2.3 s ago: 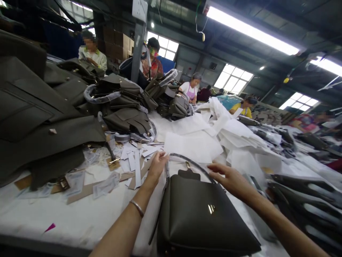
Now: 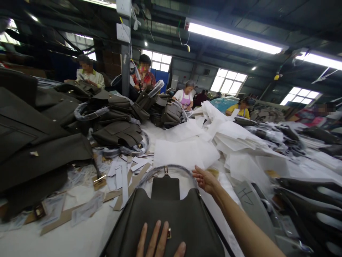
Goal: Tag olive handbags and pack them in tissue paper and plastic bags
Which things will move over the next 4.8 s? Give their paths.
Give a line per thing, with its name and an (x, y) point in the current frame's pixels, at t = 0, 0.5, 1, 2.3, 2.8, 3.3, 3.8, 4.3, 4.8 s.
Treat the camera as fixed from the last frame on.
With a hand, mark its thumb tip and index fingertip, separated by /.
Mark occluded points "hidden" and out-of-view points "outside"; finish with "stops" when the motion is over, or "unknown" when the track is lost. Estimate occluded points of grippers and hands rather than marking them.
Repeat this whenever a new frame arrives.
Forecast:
olive handbag with gold clasp: (168, 226) (168, 226) (170, 227) (169, 241) (170, 233) stops
white tissue paper sheet: (184, 153) (216, 128) (160, 216) (171, 228) (172, 223) (170, 223) (169, 225) stops
right hand: (193, 164)/(194, 171) (214, 142)/(217, 143) outside outside (176, 237)/(168, 236) (178, 230)/(173, 236) (172, 202)/(168, 199) (167, 202)/(171, 209) (171, 190)/(174, 190)

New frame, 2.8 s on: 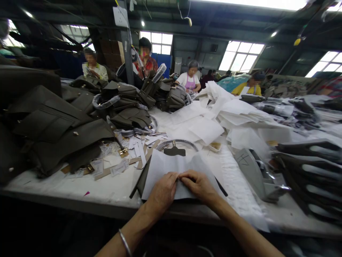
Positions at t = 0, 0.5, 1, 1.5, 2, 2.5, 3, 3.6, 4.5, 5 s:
left hand: (174, 181)/(181, 177) (176, 181)/(179, 183) (173, 168)/(175, 168) (171, 165)/(172, 167) (176, 164)/(173, 166) (169, 162)/(172, 163) (169, 165)/(177, 169) (175, 186)/(183, 181) (182, 217)/(183, 182) (183, 213)/(185, 188)
right hand: (182, 180)/(177, 180) (184, 178)/(180, 181) (179, 163)/(176, 161) (175, 163)/(179, 168) (178, 157)/(180, 157) (187, 149)/(182, 152) (173, 166)/(180, 167) (175, 172)/(174, 167) (182, 177)/(178, 176) (180, 181)/(177, 182)

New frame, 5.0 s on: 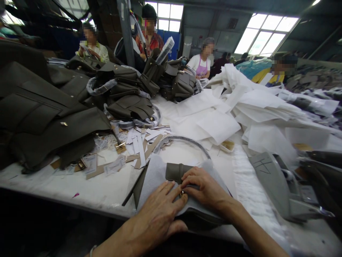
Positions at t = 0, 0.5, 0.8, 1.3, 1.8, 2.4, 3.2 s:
olive handbag with gold clasp: (181, 194) (181, 196) (180, 193) (180, 192) (179, 189) stops
left hand: (187, 232)/(190, 199) (182, 223)/(188, 205) (178, 215)/(188, 203) (181, 206)/(190, 195) (175, 208)/(190, 197) (163, 211)/(168, 189) (183, 208)/(189, 196)
right hand: (184, 189)/(180, 190) (181, 194)/(181, 197) (183, 190)/(182, 192) (204, 216)/(189, 193) (193, 217)/(185, 190) (184, 215)/(182, 188) (195, 201)/(183, 189)

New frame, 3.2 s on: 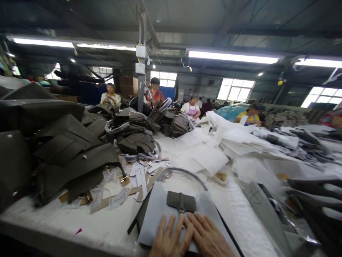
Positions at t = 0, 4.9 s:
right hand: (197, 236)/(184, 219) (197, 157)/(199, 159)

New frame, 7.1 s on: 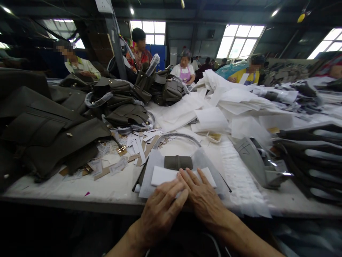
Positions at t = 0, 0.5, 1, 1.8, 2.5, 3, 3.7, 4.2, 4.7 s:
olive handbag with gold clasp: (179, 176) (179, 176) (177, 175) (177, 174) (177, 175) (179, 176) (178, 176) (178, 188) (179, 182)
white tissue paper sheet: (179, 176) (179, 176) (177, 175) (177, 174) (178, 176) (178, 176) (178, 176) (178, 188) (179, 182)
folded white foam strip: (182, 178) (182, 180) (177, 178) (177, 178) (178, 178) (182, 178) (183, 176) (181, 191) (183, 183)
left hand: (179, 202)/(187, 190) (181, 196)/(186, 183) (156, 162)/(152, 159) (157, 161)/(160, 149) (174, 199)/(181, 183) (173, 194)/(182, 181) (175, 191)/(184, 180) (171, 202)/(185, 190) (178, 199)/(190, 188)
right hand: (189, 191)/(177, 176) (199, 191)/(184, 178) (196, 196)/(181, 177) (196, 196)/(180, 179) (195, 190)/(182, 179) (216, 168)/(213, 157) unknown

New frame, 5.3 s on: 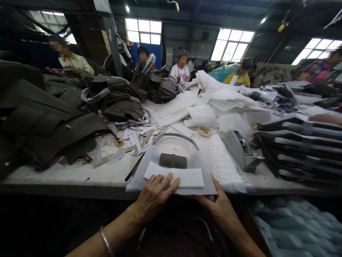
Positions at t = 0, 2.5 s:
right hand: (197, 193)/(207, 172) (214, 143)/(215, 145)

